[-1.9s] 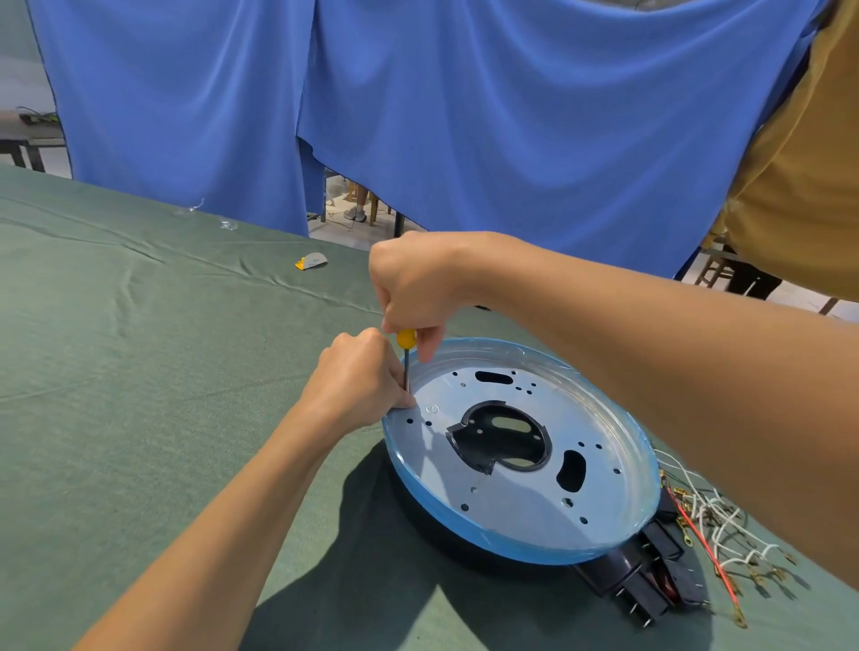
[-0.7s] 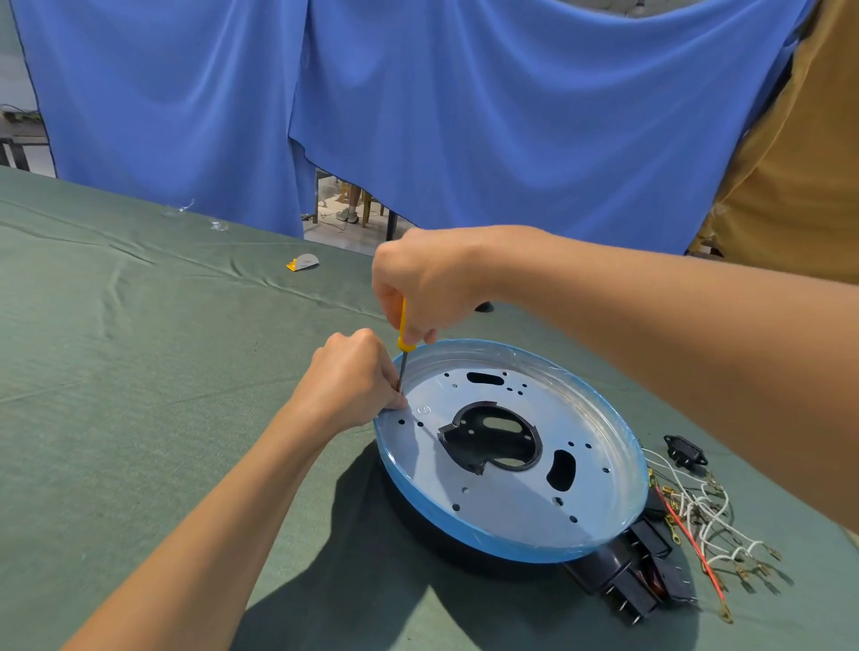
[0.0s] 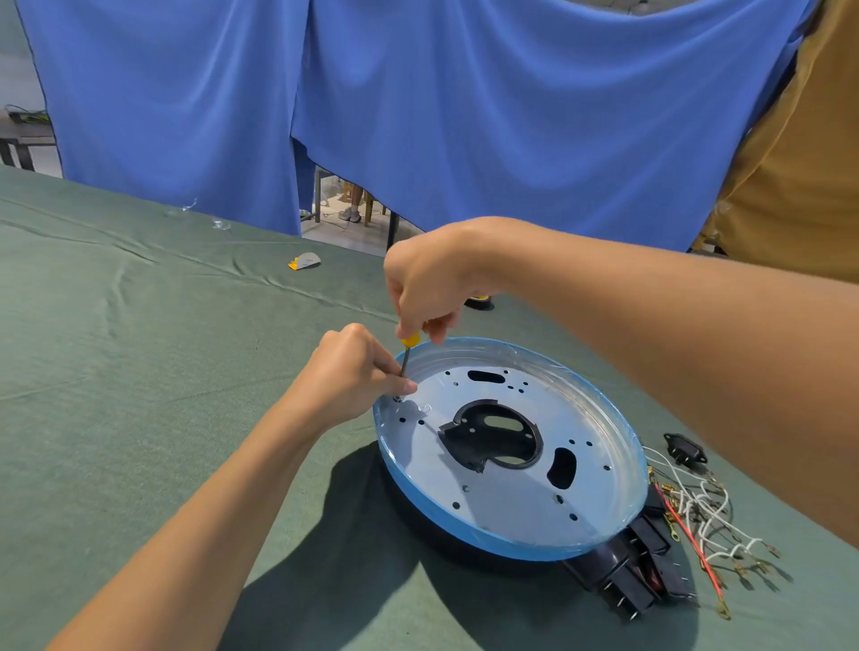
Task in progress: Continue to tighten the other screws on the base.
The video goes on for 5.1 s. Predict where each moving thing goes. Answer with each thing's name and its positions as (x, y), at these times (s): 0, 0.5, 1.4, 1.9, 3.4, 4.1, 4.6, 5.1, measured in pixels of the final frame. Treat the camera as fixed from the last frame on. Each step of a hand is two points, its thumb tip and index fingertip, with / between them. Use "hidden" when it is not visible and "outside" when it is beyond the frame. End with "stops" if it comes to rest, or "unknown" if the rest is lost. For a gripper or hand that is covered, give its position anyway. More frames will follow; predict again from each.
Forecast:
left hand: (411, 386)/(406, 381) (425, 359)/(414, 347) (412, 367)/(415, 365) (414, 361)/(417, 369) (414, 361)/(416, 370) (423, 370)/(427, 377) (422, 372)/(425, 375) (422, 371)/(418, 368)
right hand: (401, 319)/(415, 314) (410, 297)/(410, 321) (417, 295)/(427, 325) (395, 314)/(416, 327) (386, 312)/(419, 318) (387, 319)/(418, 317) (396, 298)/(420, 304) (383, 293)/(425, 301)

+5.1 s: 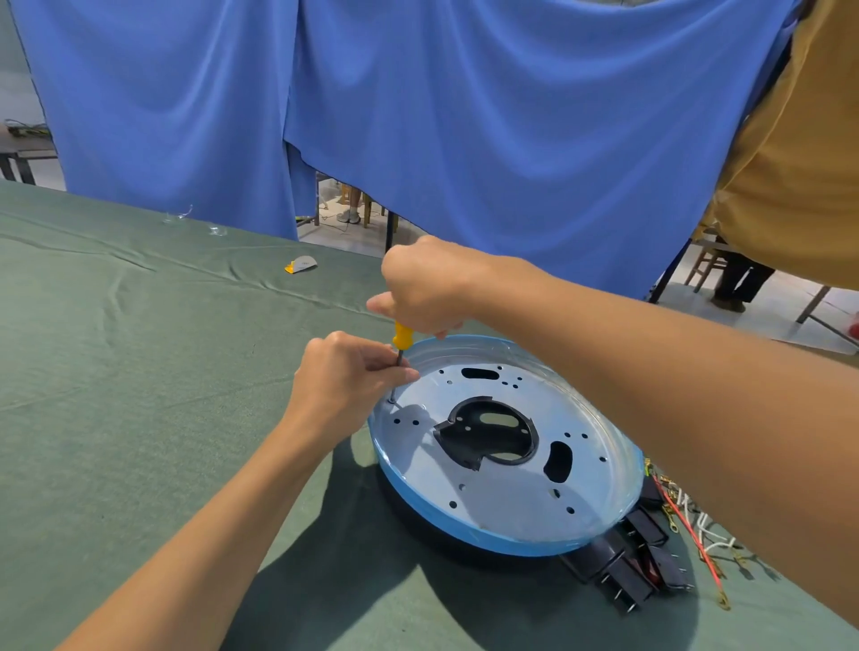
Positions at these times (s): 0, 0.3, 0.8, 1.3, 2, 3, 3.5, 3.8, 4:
right hand: (372, 293)/(414, 300) (386, 293)/(418, 301) (377, 310)/(419, 309) (392, 306)/(411, 311) (385, 316)/(410, 315) (391, 303)/(425, 308) (385, 317)/(407, 310) (373, 308)/(416, 312) (391, 314)/(417, 313)

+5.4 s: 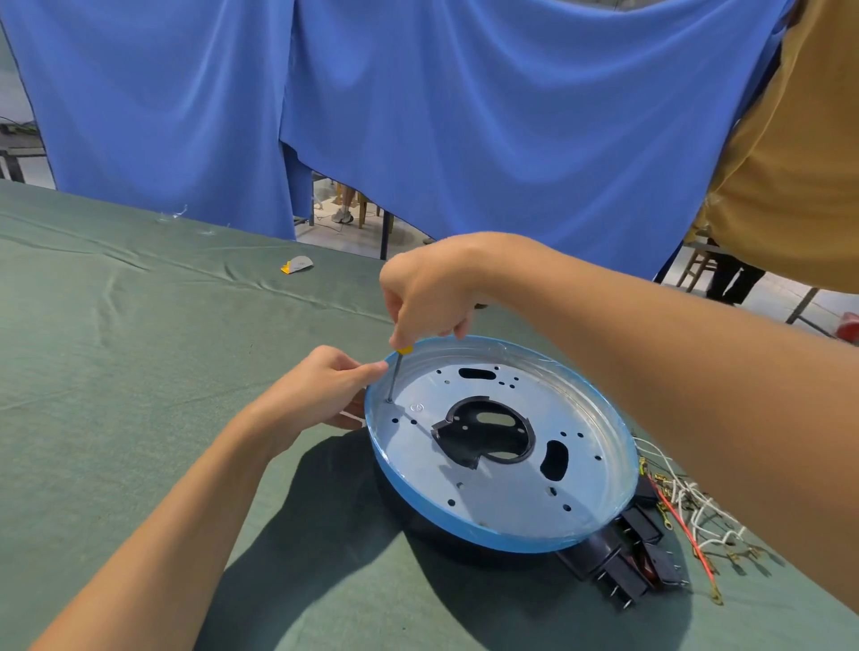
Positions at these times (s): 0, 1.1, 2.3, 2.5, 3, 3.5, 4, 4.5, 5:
yellow-handled screwdriver: (404, 349) (491, 377) (503, 423) (500, 428) (495, 430) (487, 435) (494, 434) (491, 430) (498, 448)
left hand: (385, 361)/(390, 402) (381, 396)/(372, 399) (394, 388)/(384, 390) (395, 388)/(384, 394) (509, 485)/(499, 472) (490, 470)/(506, 454) (491, 455)/(504, 468) (497, 457)/(501, 473) (500, 534)/(466, 500)
right hand: (388, 332)/(410, 319) (459, 346)/(491, 352) (465, 384)/(505, 392) (448, 404)/(499, 402) (429, 358)/(504, 388) (444, 387)/(521, 383) (456, 416)/(495, 401) (446, 386)/(495, 393) (431, 411)/(495, 407)

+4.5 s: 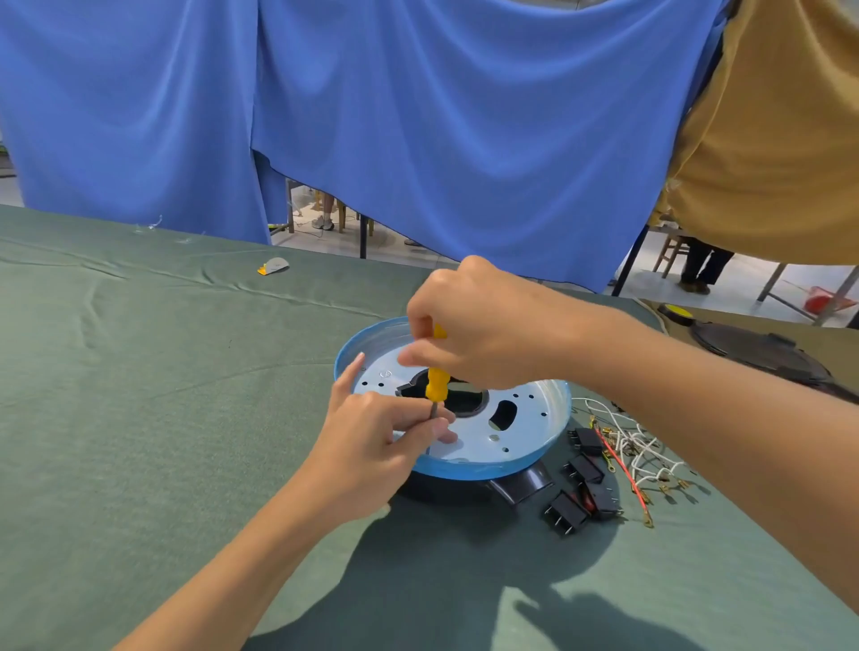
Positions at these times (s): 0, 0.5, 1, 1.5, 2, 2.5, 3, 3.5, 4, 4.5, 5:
yellow-handled screwdriver: (438, 385) (438, 395) (438, 396) (438, 392) (431, 392) (435, 385) (437, 398) (440, 401) (444, 400) (440, 405) (448, 399)
left hand: (448, 411)/(453, 425) (447, 470)/(423, 450) (418, 453)/(412, 453) (417, 455)/(414, 451) (387, 388)/(390, 373) (367, 401)/(351, 341) (367, 400)/(365, 350) (369, 394)/(360, 348) (365, 393)/(354, 345) (367, 392)/(356, 347) (360, 384)/(357, 386)
right hand: (394, 348)/(435, 350) (380, 367)/(434, 361) (398, 380)/(427, 363) (391, 392)/(403, 353) (393, 376)/(417, 366) (385, 360)/(427, 352) (413, 395)/(426, 376) (406, 372)/(445, 363) (425, 349)/(452, 352) (412, 364)/(461, 379) (427, 362)/(473, 382)

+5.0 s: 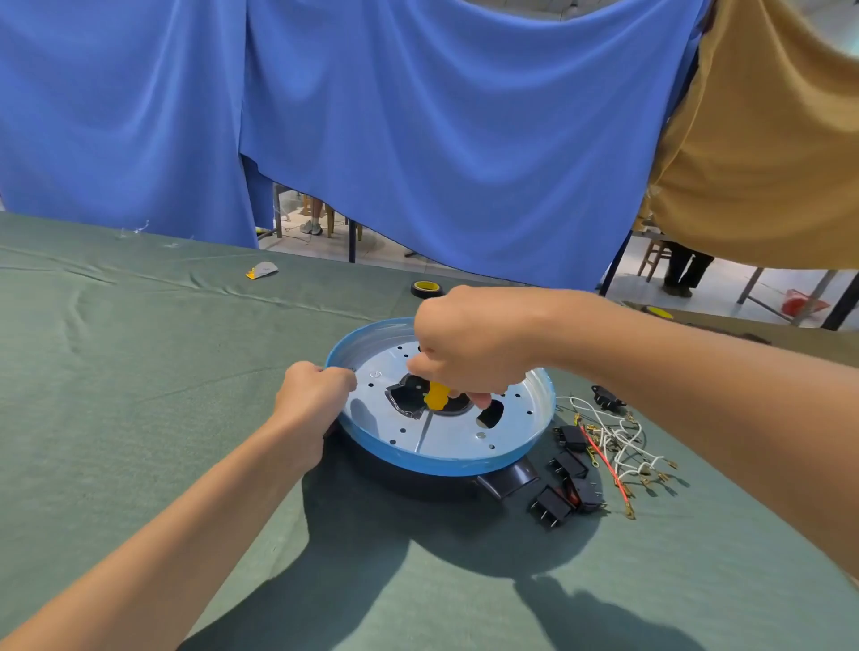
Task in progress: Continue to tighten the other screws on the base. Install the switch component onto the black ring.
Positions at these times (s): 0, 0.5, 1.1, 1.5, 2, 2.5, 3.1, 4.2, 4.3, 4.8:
yellow-handled screwdriver: (436, 397) (447, 390) (543, 366) (550, 367) (546, 404) (515, 441) (509, 432) stops
round blue base with black ring: (440, 399) (441, 399) (437, 396) (439, 394) (368, 407) (369, 405) (379, 402) (355, 365) (357, 377) (354, 391)
left hand: (350, 385)/(348, 387) (359, 380)/(343, 375) (356, 376)/(342, 381) (355, 370)/(345, 375) (303, 366)/(293, 381) (307, 366)/(297, 379) (316, 357)/(310, 370) (353, 380)/(391, 366) (366, 432)/(395, 404) (408, 394)/(385, 408)
right hand: (416, 361)/(460, 379) (420, 347)/(457, 358) (525, 385)/(535, 405) (531, 365)/(532, 407) (527, 405)/(550, 418) (505, 401)/(514, 417) (516, 371)/(513, 372) (531, 331)/(521, 334) (522, 337)/(511, 341) (489, 354)/(482, 353)

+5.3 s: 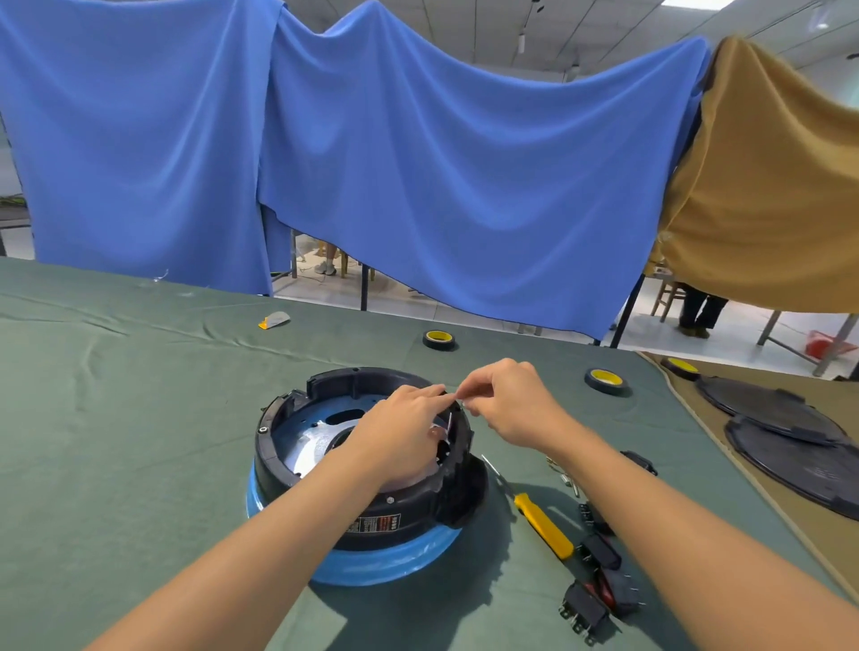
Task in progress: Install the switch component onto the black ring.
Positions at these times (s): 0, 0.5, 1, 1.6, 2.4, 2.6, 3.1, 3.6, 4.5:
round blue base with black ring: (365, 472) (364, 473) (364, 473) (361, 467) (309, 460) (311, 459) (354, 455) (347, 447) (342, 442)
left hand: (440, 421)/(459, 387) (429, 427)/(458, 384) (424, 426)/(452, 385) (466, 445)/(451, 428) (393, 489)/(346, 443) (396, 492)/(359, 449) (427, 478)/(420, 394) (448, 428)/(433, 369) (425, 493)/(396, 419)
right hand: (465, 396)/(453, 398) (459, 399)/(450, 400) (457, 417)/(455, 415) (486, 388)/(473, 411) (457, 417)/(451, 443) (443, 426)/(430, 442) (443, 413)/(421, 428) (450, 451)/(428, 440) (445, 436)/(427, 418)

